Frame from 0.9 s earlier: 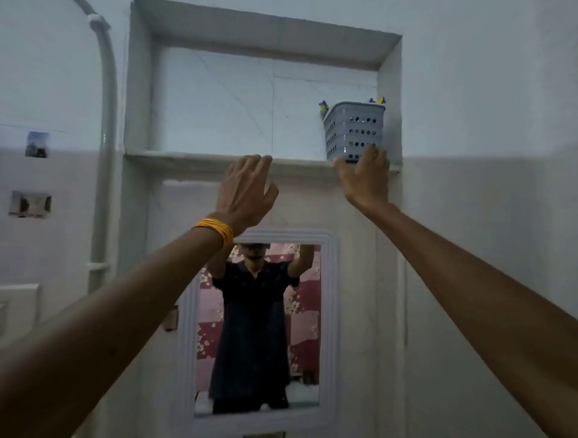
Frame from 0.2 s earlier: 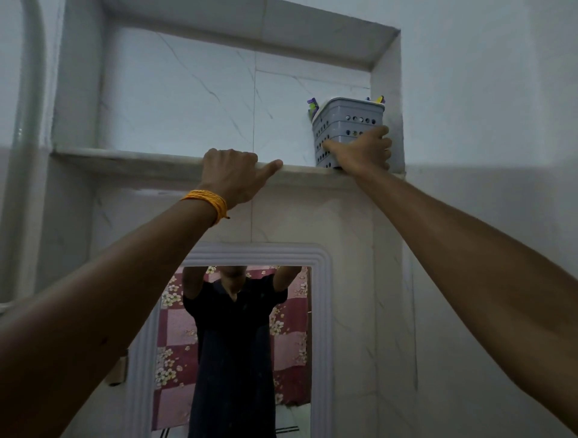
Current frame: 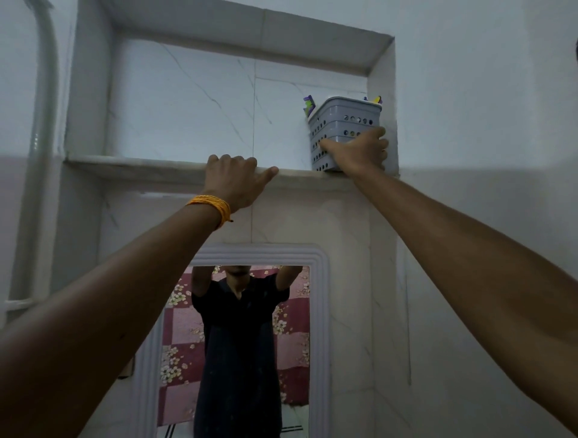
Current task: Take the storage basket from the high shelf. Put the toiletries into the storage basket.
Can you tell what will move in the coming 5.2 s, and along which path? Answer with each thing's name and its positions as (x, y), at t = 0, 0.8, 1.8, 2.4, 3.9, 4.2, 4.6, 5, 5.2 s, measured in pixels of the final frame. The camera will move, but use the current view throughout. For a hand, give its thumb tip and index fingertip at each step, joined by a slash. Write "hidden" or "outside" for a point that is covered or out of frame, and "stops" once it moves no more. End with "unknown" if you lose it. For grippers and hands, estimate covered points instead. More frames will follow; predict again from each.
gray perforated basket with toothbrushes: (344, 134) (358, 248) outside outside outside outside outside outside outside
left hand: (273, 167)/(245, 175) (265, 275)/(252, 259) outside outside outside outside outside outside outside
right hand: (319, 142)/(374, 133) (328, 268)/(387, 233) outside outside outside outside outside outside outside

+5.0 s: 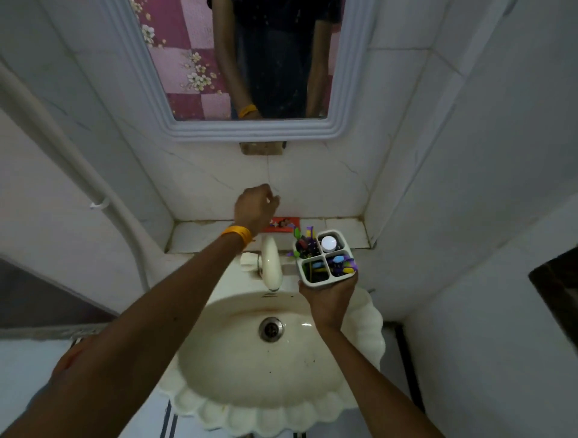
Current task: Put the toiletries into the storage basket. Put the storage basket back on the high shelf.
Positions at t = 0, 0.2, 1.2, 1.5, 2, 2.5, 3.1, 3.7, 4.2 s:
gray perforated basket with toothbrushes: (325, 261) (324, 261) (321, 259) (320, 260) (324, 263) (326, 262) (333, 258) (459, 1) hidden
red Closeup toothpaste tube: (282, 225) (282, 225) (250, 211) (272, 204) (307, 260) (313, 273) (321, 243) stops
left hand: (278, 197)/(271, 202) (254, 221)/(249, 209) (244, 191)/(240, 195) (253, 164)/(246, 177) (313, 229)/(305, 227) (313, 252)/(304, 248) (276, 192)/(268, 185) outside unknown
right hand: (296, 284)/(340, 260) (295, 284)/(338, 261) (289, 278)/(335, 261) (291, 280)/(328, 264) (288, 283)/(338, 264) (289, 284)/(337, 264) (303, 266)/(357, 248) (404, 3)/outside unknown

